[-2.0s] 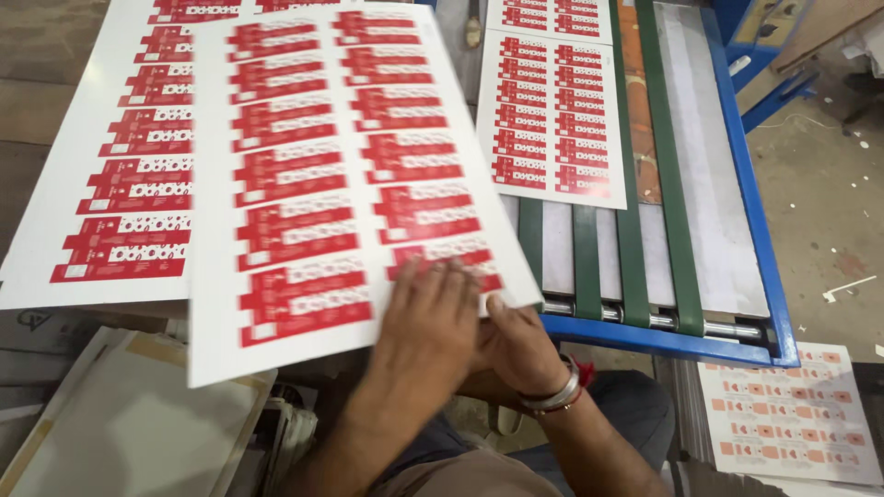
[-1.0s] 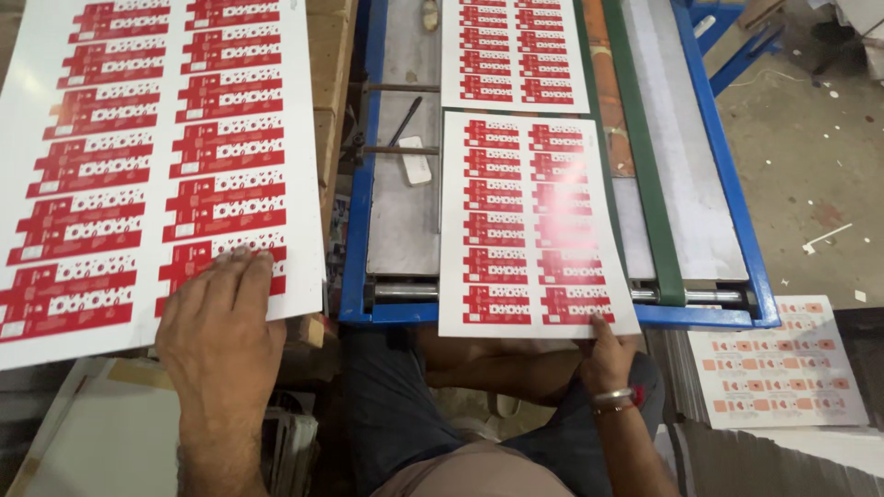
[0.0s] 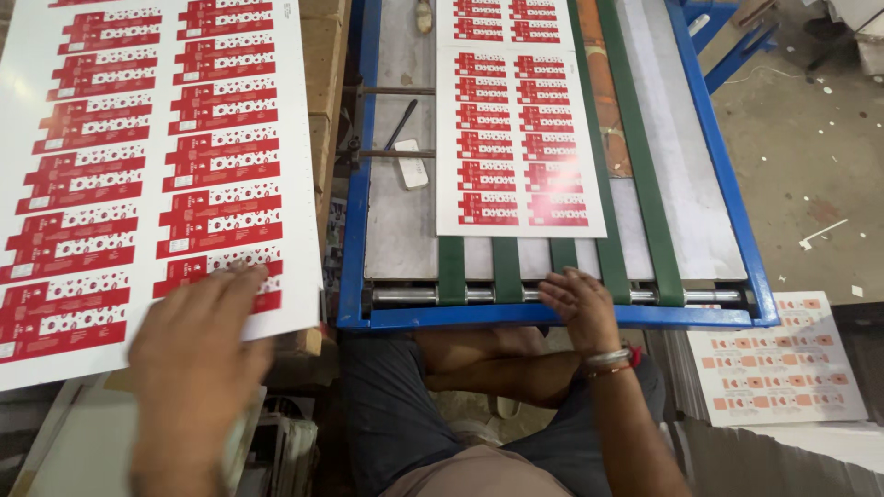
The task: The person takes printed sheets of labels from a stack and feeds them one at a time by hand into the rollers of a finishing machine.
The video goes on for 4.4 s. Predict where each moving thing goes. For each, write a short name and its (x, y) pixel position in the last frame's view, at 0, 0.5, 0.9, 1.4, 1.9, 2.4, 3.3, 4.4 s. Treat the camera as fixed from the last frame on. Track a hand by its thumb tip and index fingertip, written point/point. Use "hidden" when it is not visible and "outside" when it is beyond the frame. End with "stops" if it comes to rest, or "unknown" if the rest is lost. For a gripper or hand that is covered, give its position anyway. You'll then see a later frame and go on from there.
white sheet with red labels: (155, 155) (258, 214) (477, 175) (523, 231) (521, 188) (494, 60) stops
white sheet with red labels: hidden (43, 173) (43, 173) (134, 147) (145, 163) (154, 166) (412, 176) (519, 215)
white sheet with red labels: hidden hidden hidden hidden hidden hidden (138, 141) (132, 162)
left hand: (258, 328)/(250, 272) (459, 365)/(435, 305) (276, 290)/(241, 249) (254, 279)/(250, 264) (247, 297)/(247, 259) (261, 301)/(254, 265) (414, 366)/(381, 303) (263, 278)/(268, 263)
right hand: (574, 273)/(564, 267) (469, 304)/(448, 275) (599, 256)/(598, 249) (612, 329)/(611, 318) (598, 272)/(598, 263) (590, 249)/(581, 248) (554, 269)/(549, 249) (604, 276)/(598, 271)

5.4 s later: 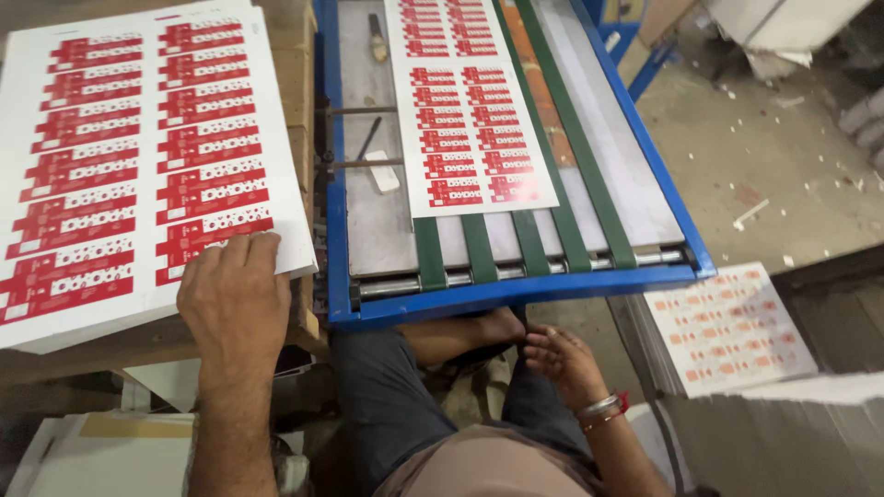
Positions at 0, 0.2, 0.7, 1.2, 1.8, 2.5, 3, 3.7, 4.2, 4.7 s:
white sheet with red labels: (149, 155) (150, 160) (168, 162) (441, 156) (498, 151) (479, 9) stops
white sheet with red labels: hidden hidden hidden (158, 131) (181, 123) (185, 127) (360, 135) (508, 204) (499, 170) (491, 134)
white sheet with red labels: hidden hidden hidden hidden hidden hidden (126, 119) (181, 107) (182, 123) (179, 128)
left hand: (275, 264)/(274, 240) (284, 272)/(273, 242) (248, 240)/(243, 215) (414, 315)/(385, 267) (269, 269)/(264, 236) (249, 282)/(247, 242) (479, 298)/(459, 253) (259, 243)/(261, 220) (251, 270)/(254, 242) (250, 282)/(252, 244)
right hand: (555, 327)/(540, 325) (548, 322)/(534, 320) (495, 314)/(474, 303) (533, 247)/(532, 230) (557, 237)/(562, 228) (545, 232)/(539, 235) (482, 242)/(463, 230) (593, 283)/(591, 276) (572, 251)/(570, 243) (557, 213)/(549, 213)

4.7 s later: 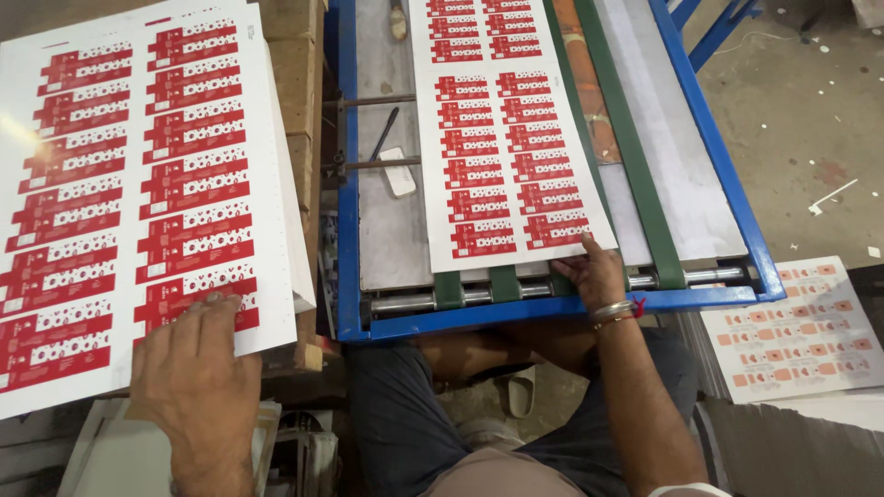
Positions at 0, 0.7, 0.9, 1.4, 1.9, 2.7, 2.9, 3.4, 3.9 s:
white sheet with red labels: (508, 160) (452, 26) stops
white sheet with red labels: (133, 193) (180, 238) (219, 268) (506, 191) (509, 232) (481, 141) stops
white sheet with red labels: hidden outside outside (99, 197) (139, 198) (141, 209) (140, 211) (182, 239) (455, 178)
white sheet with red labels: hidden hidden hidden hidden hidden hidden hidden outside (117, 189)
left hand: (229, 337)/(230, 300) (321, 332)/(320, 303) (450, 365)/(428, 313) (254, 315)/(242, 276) (247, 331)/(244, 291) (269, 326)/(245, 305) (271, 339)/(246, 308) (336, 337)/(333, 296) (292, 316)/(265, 276)
right hand: (585, 237)/(577, 234) (474, 324)/(446, 302) (464, 304)/(439, 281) (615, 257)/(616, 250) (603, 325)/(600, 318) (589, 254)/(584, 254) (586, 279)/(580, 274) (453, 326)/(420, 304) (580, 255)/(578, 246)

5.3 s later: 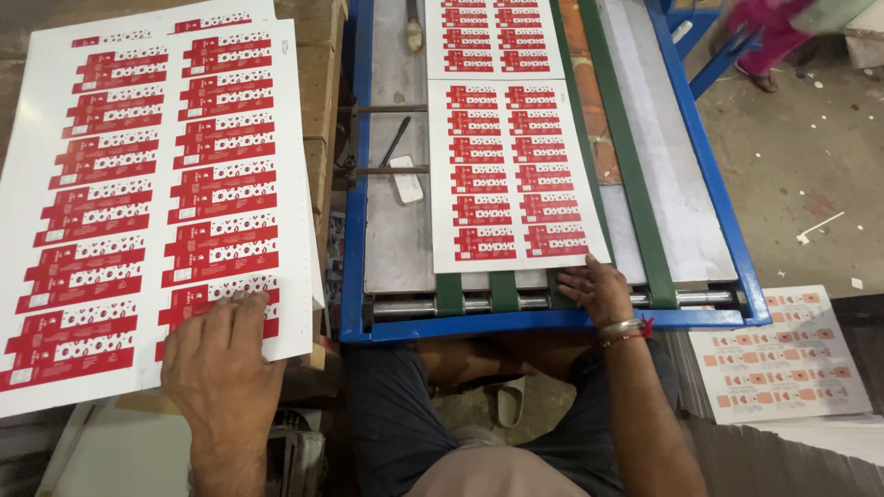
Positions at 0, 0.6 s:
white sheet with red labels: (511, 168) (505, 141)
white sheet with red labels: (163, 200) (228, 221)
left hand: (281, 319)/(259, 295) (355, 324)/(360, 294)
right hand: (591, 258)/(579, 262) (483, 335)/(451, 307)

